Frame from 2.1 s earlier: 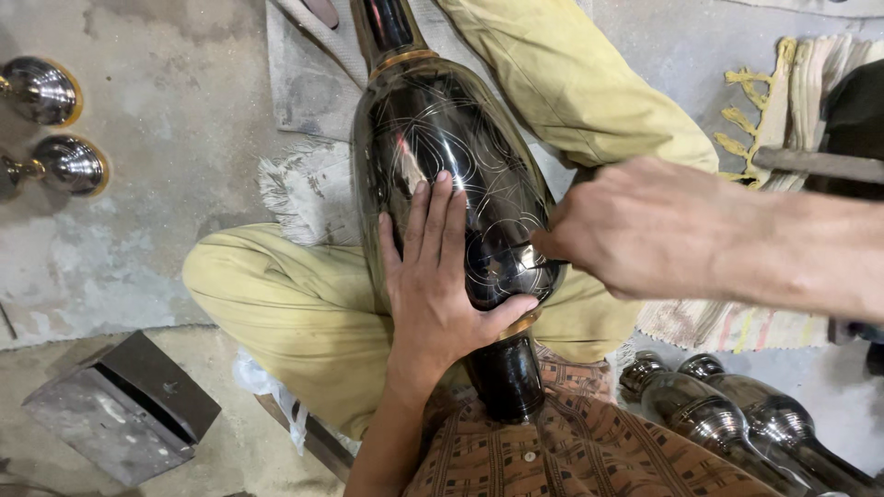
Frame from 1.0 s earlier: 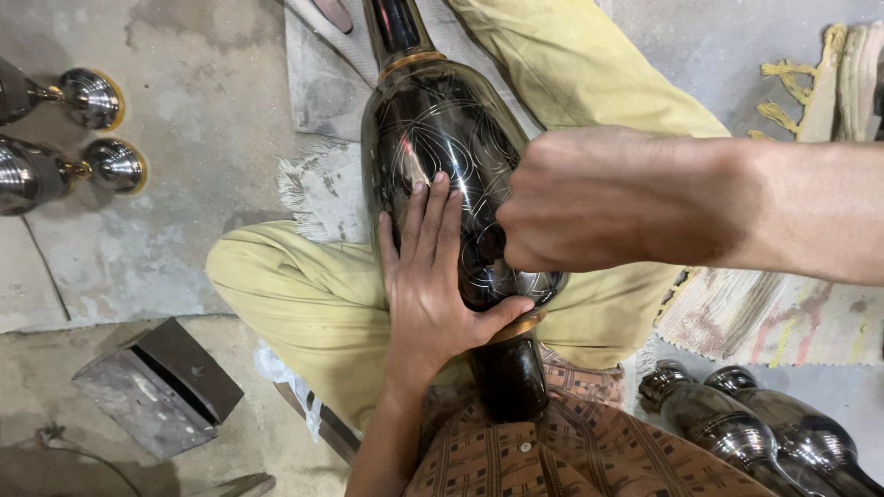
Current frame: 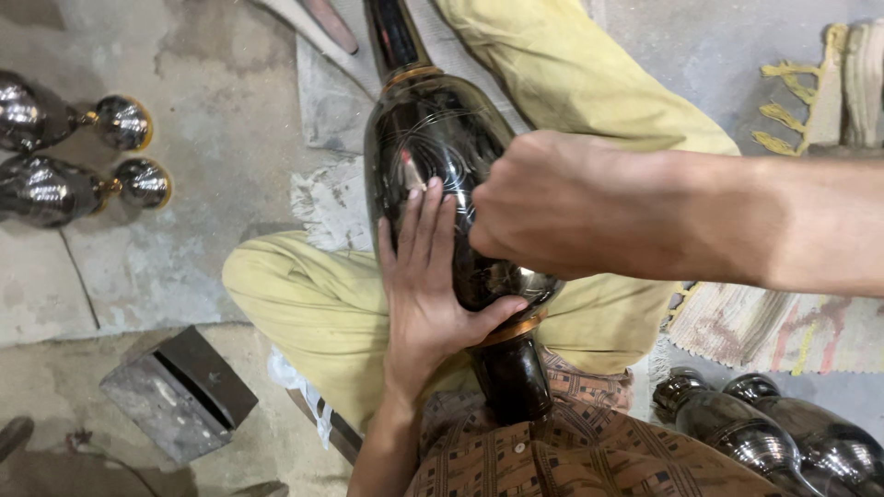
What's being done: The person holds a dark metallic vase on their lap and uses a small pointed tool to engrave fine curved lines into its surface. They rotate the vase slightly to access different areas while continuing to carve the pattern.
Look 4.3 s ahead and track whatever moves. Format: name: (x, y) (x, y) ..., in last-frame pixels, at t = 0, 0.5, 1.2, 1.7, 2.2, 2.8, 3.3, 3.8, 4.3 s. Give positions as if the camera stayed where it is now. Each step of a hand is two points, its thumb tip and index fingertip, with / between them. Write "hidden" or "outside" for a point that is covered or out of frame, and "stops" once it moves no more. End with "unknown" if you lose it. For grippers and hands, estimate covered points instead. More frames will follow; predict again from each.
small two-pronged metal engraving divider: hidden hidden hidden (493, 255) (512, 250) (534, 246) (514, 247) (530, 245) (510, 241)
left hand: (527, 304)/(448, 194) (536, 297)/(458, 192) (535, 274)/(514, 253) (519, 252)/(510, 219) (544, 246)/(538, 192) (561, 243)/(533, 177) (540, 288)/(480, 186) (551, 233)/(527, 212) (513, 272)/(419, 191)
right hand: (528, 217)/(576, 212) (542, 245)/(558, 228) (521, 248)/(542, 248) (537, 227)/(534, 228) (550, 254)/(545, 242) (556, 247)/(540, 234) (562, 229)/(552, 239) (558, 244)/(553, 243) (545, 233)/(523, 227)

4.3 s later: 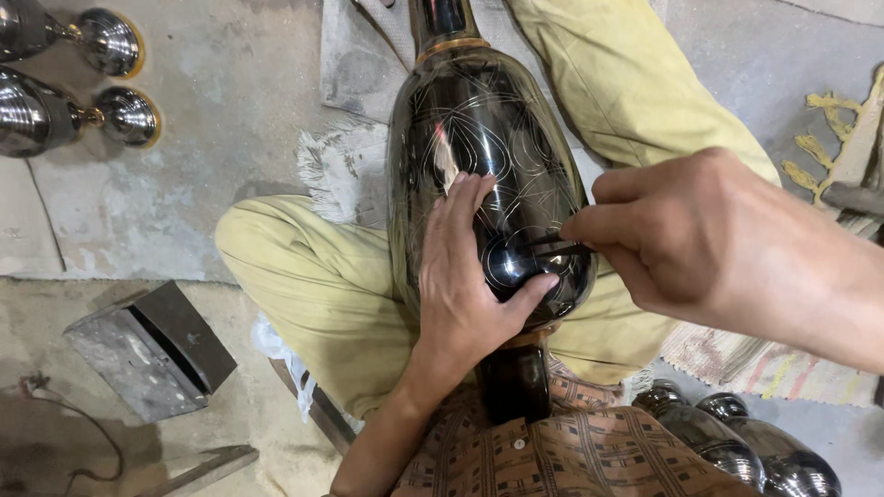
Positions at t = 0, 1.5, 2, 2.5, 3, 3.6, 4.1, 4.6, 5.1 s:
small two-pronged metal engraving divider: (561, 243) hidden (553, 249) (562, 238) (570, 242) (575, 243) (575, 252) (596, 259) (592, 258)
left hand: (555, 274)/(474, 178) (600, 235)/(591, 220) (594, 276)/(512, 170) (542, 259)/(482, 183) (539, 260)/(491, 186) (537, 269)/(517, 207) (549, 267)/(521, 190) (612, 273)/(595, 249) (622, 260)/(590, 248)
right hand: (602, 240)/(576, 230) (616, 268)/(570, 248) (616, 240)/(563, 238) (601, 210)/(562, 216) (620, 231)/(593, 217) (622, 234)/(610, 225) (642, 254)/(582, 251) (619, 286)/(620, 255) (628, 265)/(616, 248)

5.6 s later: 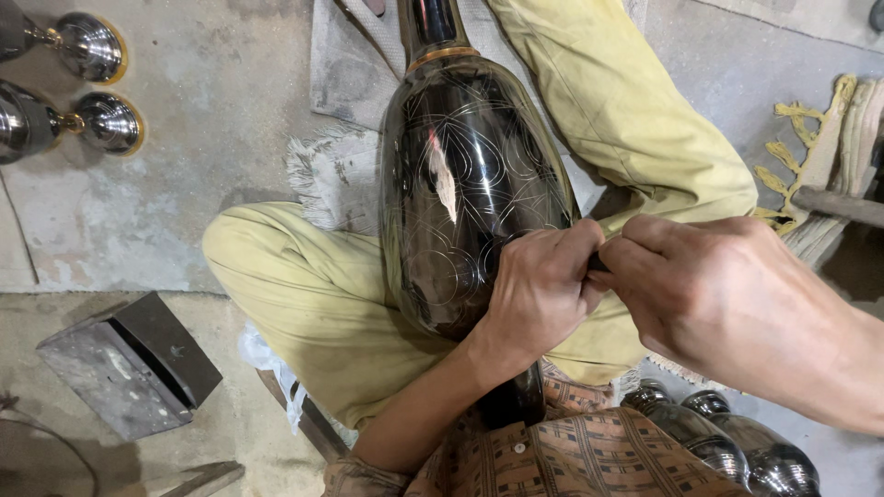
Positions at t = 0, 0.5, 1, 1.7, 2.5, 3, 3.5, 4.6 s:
small two-pronged metal engraving divider: (595, 261) (581, 261) (548, 250) (546, 237) (577, 244) (580, 246) (567, 266) (595, 267)
left hand: (613, 262)/(589, 253) (541, 275)/(479, 200) (531, 266)/(490, 202) (537, 265)/(491, 204) (543, 262)/(496, 206) (543, 265)/(499, 210) (579, 298)/(569, 195) (616, 280)/(585, 252)
right hand: (636, 263)/(620, 258) (656, 261)/(562, 250) (588, 228)/(548, 240) (603, 226)/(562, 224) (623, 243)/(560, 229) (618, 258)/(565, 226) (609, 266)/(577, 243) (650, 285)/(614, 252)

